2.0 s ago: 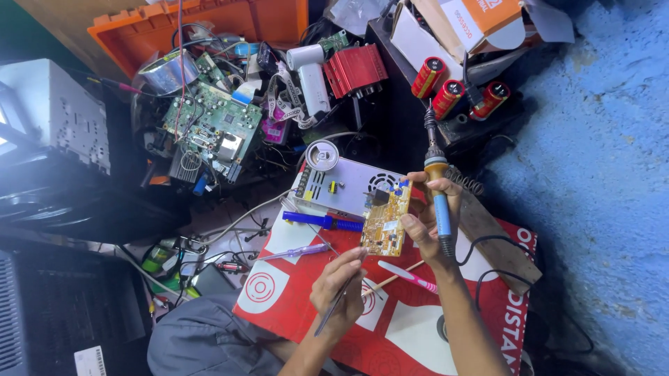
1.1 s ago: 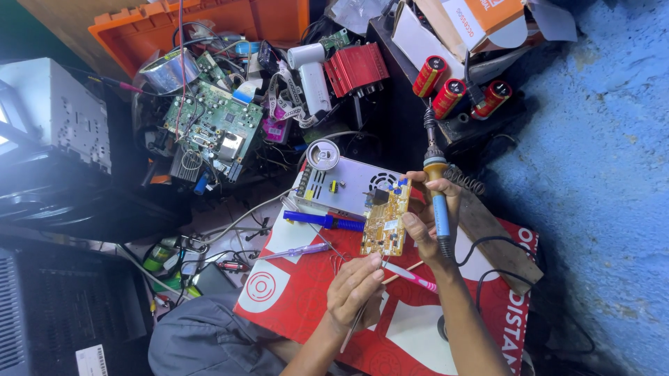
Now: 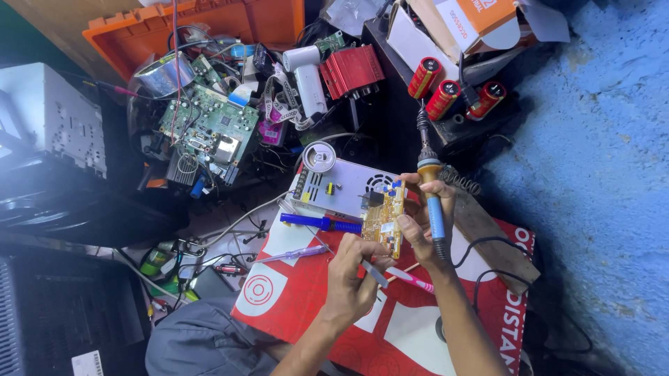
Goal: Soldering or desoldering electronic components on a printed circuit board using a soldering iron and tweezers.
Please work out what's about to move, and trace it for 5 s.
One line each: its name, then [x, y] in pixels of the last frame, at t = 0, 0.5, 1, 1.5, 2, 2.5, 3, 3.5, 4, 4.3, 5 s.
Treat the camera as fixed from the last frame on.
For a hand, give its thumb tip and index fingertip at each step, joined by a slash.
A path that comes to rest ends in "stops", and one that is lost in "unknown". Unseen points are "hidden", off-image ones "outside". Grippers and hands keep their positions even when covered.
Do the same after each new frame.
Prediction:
yellow-green circuit board: [384, 219] [382, 219] [382, 219] [383, 217] [380, 219] [380, 219] [379, 211] [365, 220] [377, 219] stops
blue and yellow soldering iron: [430, 180] [428, 180] [429, 180] [430, 179] [429, 180] [428, 180] [429, 182] [405, 187] [417, 199] [429, 208] [417, 205]
metal tweezers: [368, 267] [364, 261] [361, 267] [351, 299] [356, 314] [358, 312] [327, 299] [291, 215] [307, 188] [312, 179] [307, 187]
left hand: [388, 257]/[385, 255] [381, 255]/[383, 258] [385, 257]/[378, 252] [361, 269]/[361, 247] [378, 292]/[372, 276] [380, 289]/[376, 274] [354, 266]/[359, 256] [307, 205]/[318, 199] [327, 181]/[338, 182] [333, 173]/[344, 175] [326, 182]/[338, 182]
right hand: [401, 218]/[423, 192] [400, 219]/[419, 193] [399, 217]/[420, 192] [400, 215]/[422, 190] [399, 217]/[420, 192] [398, 218]/[420, 192] [391, 219]/[418, 193] [373, 208]/[387, 197] [416, 216]/[412, 199] [440, 227]/[440, 209] [425, 226]/[426, 201]

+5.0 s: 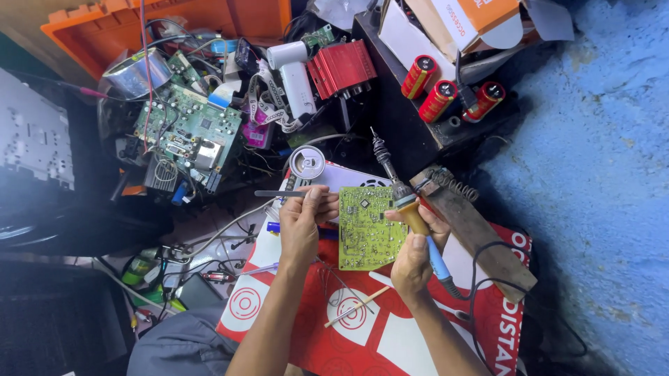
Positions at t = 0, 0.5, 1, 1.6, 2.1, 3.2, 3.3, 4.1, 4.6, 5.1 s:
blue and yellow soldering iron: [412, 214] [424, 219] [421, 222] [430, 229] [432, 225] [426, 229] [426, 229] [421, 233] stops
right hand: [420, 237]/[420, 210] [433, 230]/[435, 216] [432, 232]/[429, 217] [459, 236]/[433, 220] [453, 221]/[436, 219] [440, 223]/[436, 227] [441, 224]/[435, 228] [428, 226]/[426, 227] [421, 228]/[423, 235] [423, 228]/[425, 232]

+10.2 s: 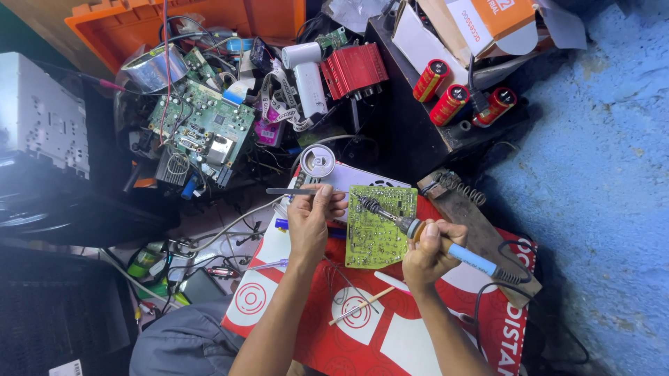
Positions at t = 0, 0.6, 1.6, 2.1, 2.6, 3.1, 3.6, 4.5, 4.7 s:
blue and yellow soldering iron: [428, 235] [421, 238] [418, 243] [405, 251] [407, 247] [411, 245] [433, 233] stops
right hand: [435, 225]/[433, 232] [427, 228]/[427, 237] [423, 235]/[425, 241] [398, 242]/[409, 250] [402, 249]/[406, 240] [395, 240]/[407, 237] [435, 226]/[432, 225] [432, 223]/[428, 231] [427, 223]/[425, 231]

